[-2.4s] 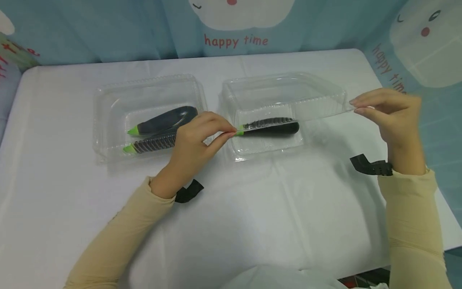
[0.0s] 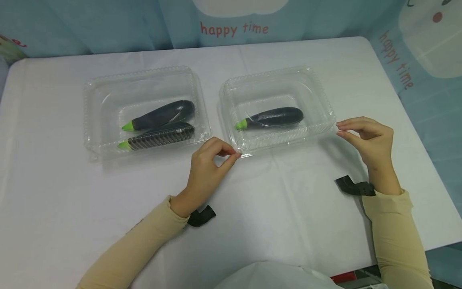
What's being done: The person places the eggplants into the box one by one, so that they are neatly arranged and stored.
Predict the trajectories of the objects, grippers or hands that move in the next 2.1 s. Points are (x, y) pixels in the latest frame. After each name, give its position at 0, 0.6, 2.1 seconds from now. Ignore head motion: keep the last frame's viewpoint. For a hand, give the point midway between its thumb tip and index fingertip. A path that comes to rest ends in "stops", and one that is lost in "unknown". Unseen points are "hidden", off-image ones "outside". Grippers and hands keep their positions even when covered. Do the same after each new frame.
clear plastic clamshell box: (278, 109) (277, 109) (267, 96)
left hand: (233, 155) (236, 159) (236, 139)
right hand: (338, 130) (338, 130) (324, 118)

